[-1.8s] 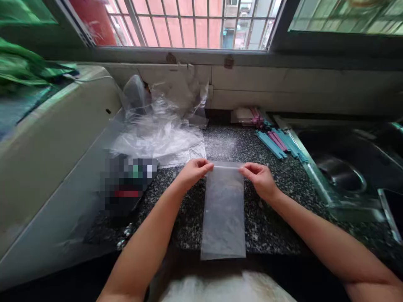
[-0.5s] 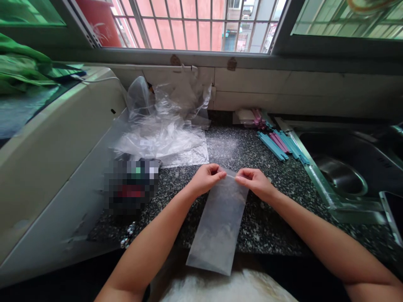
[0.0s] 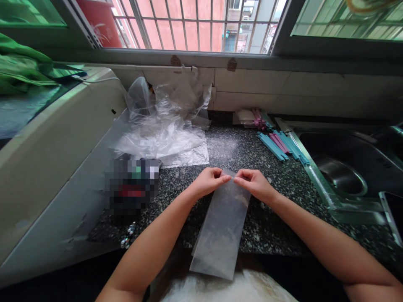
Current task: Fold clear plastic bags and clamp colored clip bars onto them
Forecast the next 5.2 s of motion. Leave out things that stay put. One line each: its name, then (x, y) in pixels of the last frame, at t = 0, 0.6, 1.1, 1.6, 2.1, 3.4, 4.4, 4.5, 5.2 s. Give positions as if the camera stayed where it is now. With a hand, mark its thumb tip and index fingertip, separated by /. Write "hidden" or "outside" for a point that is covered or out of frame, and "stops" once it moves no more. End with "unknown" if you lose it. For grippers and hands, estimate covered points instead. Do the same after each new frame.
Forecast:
folded clear zip bag: (221, 225) (233, 192) (221, 215) (217, 206) (220, 202) (216, 197) (214, 194) (214, 194) (217, 204)
teal clip bar: hidden hidden hidden hidden hidden hidden (254, 167) (259, 162) (230, 166)
left hand: (233, 178)/(222, 184) (231, 199)/(220, 203) (234, 180)/(227, 186) (227, 170)/(222, 175) (226, 173)/(222, 177) (222, 170)/(221, 174) (218, 167)/(217, 170) (218, 167)/(218, 170) (224, 174)/(225, 174)
right hand: (234, 179)/(238, 185) (252, 162)/(254, 166) (237, 175)/(239, 181) (241, 172)/(245, 177) (245, 167)/(246, 171) (256, 137)/(254, 137) (268, 173)/(269, 175) (270, 170)/(271, 171) (246, 176)/(245, 179)

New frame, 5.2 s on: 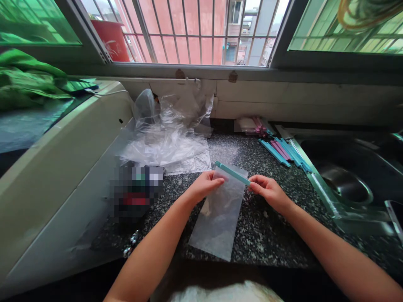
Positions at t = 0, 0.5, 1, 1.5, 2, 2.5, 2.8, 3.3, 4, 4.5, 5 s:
folded clear zip bag: (220, 212) (224, 214) (222, 216) (223, 219) (222, 220) (223, 218) (223, 215) (217, 208) (215, 207) (220, 203) (227, 211)
teal clip bar: (232, 174) (234, 180) (232, 180) (235, 185) (235, 184) (237, 181) (241, 181) (259, 179) (255, 180) (254, 181) (259, 174)
left hand: (227, 182)/(228, 182) (224, 169)/(228, 185) (220, 167)/(227, 184) (224, 169)/(227, 187) (224, 168)/(226, 184) (225, 169)/(226, 186) (225, 170)/(225, 185) (213, 161)/(215, 176) (215, 161)/(217, 177) (219, 168)/(217, 178) (228, 181)/(229, 181)
right hand: (248, 184)/(247, 187) (247, 185)/(246, 189) (247, 185)/(245, 182) (244, 192)/(245, 191) (244, 192)/(245, 190) (249, 189)/(249, 186) (254, 185)/(254, 184) (274, 180)/(275, 180) (254, 184)/(254, 180) (253, 184)/(253, 183) (259, 176)/(259, 176)

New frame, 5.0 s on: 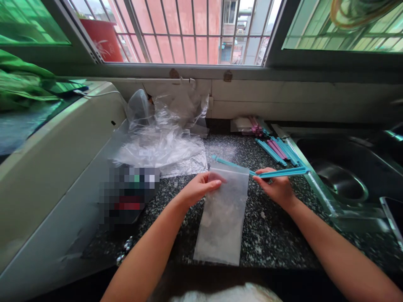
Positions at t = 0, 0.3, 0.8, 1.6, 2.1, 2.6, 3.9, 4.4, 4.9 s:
folded clear zip bag: (223, 213) (222, 218) (221, 212) (224, 210) (226, 212) (228, 214) (225, 218) (227, 220) (228, 219)
teal clip bar: (256, 174) (252, 181) (250, 180) (248, 179) (236, 178) (232, 181) (229, 179) (233, 182) (235, 180)
left hand: (224, 183)/(225, 183) (227, 183)/(224, 190) (224, 177)/(223, 182) (222, 176)/(218, 180) (224, 177)/(218, 186) (229, 181)/(222, 189) (221, 176)/(214, 189) (227, 181)/(219, 189) (224, 179)/(216, 187)
right hand: (255, 176)/(256, 177) (252, 183)/(251, 181) (251, 183)/(251, 184) (255, 183)/(250, 178) (257, 186)/(253, 178) (257, 186)/(248, 180) (253, 186)/(248, 175) (248, 188)/(247, 189) (251, 187)/(252, 189)

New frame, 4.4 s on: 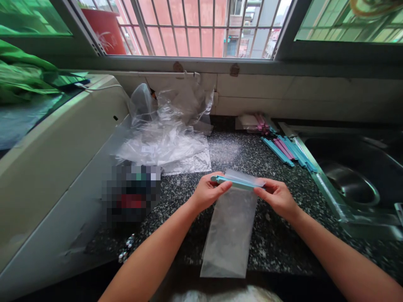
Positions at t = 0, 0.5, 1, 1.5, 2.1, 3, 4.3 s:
folded clear zip bag: (231, 222) (232, 222) (235, 213) (241, 201) (237, 212) (222, 189) (246, 168)
teal clip bar: (237, 182) (239, 181) (246, 176) (250, 168) (244, 173) (208, 156) (261, 145)
left hand: (232, 182)/(223, 190) (229, 179)/(220, 187) (238, 191)/(228, 197) (241, 201)/(226, 208) (237, 191)/(235, 191) (203, 156)/(197, 166) (240, 178)/(236, 180)
right hand: (254, 189)/(252, 190) (256, 188)/(257, 190) (262, 183)/(259, 182) (267, 175)/(264, 176) (260, 179)/(256, 178) (239, 202)/(249, 211) (275, 156)/(274, 155)

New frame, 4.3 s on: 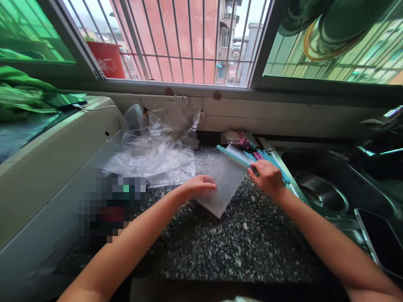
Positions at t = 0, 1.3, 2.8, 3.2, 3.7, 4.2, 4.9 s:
folded clear zip bag: (224, 179) (234, 137) stops
teal clip bar: (236, 159) (253, 140) stops
thin crinkled clear plastic bag: hidden hidden (167, 153) (176, 160) (202, 211) (206, 227) (180, 201)
left hand: (219, 189)/(216, 190) (217, 142)/(212, 139) (159, 152)/(156, 140) (172, 161)/(173, 150) (187, 227)/(197, 213) (178, 198)/(176, 201) (165, 179)/(162, 177)
right hand: (249, 168)/(250, 167) (253, 141)/(256, 142) (164, 139)/(165, 141) (186, 168)/(191, 170) (232, 248)/(240, 257) (226, 192)/(223, 190) (215, 171)/(215, 174)

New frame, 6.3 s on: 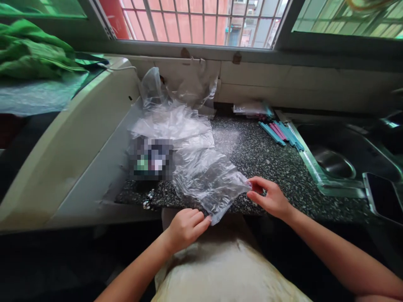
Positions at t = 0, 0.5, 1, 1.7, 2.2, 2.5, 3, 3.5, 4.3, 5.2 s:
thin crinkled clear plastic bag: (209, 182) (219, 188) (225, 196) (226, 194) (221, 193) (221, 191) (219, 175) (216, 172) (216, 171) (213, 171)
left hand: (206, 222)/(208, 221) (208, 233)/(208, 220) (201, 173)/(196, 163) (216, 172)/(217, 161) (214, 218)/(221, 217) (205, 207)/(209, 210) (205, 181)/(202, 188) (200, 171)/(195, 171) (195, 187)/(197, 173) (222, 194)/(218, 177)
right hand: (246, 190)/(246, 187) (260, 196)/(263, 203) (268, 209)/(272, 217) (270, 215)/(273, 222) (269, 217)/(277, 227) (267, 191)/(264, 188) (244, 184)/(245, 189) (243, 183)/(247, 189) (247, 184)/(248, 184) (242, 187)/(243, 191)

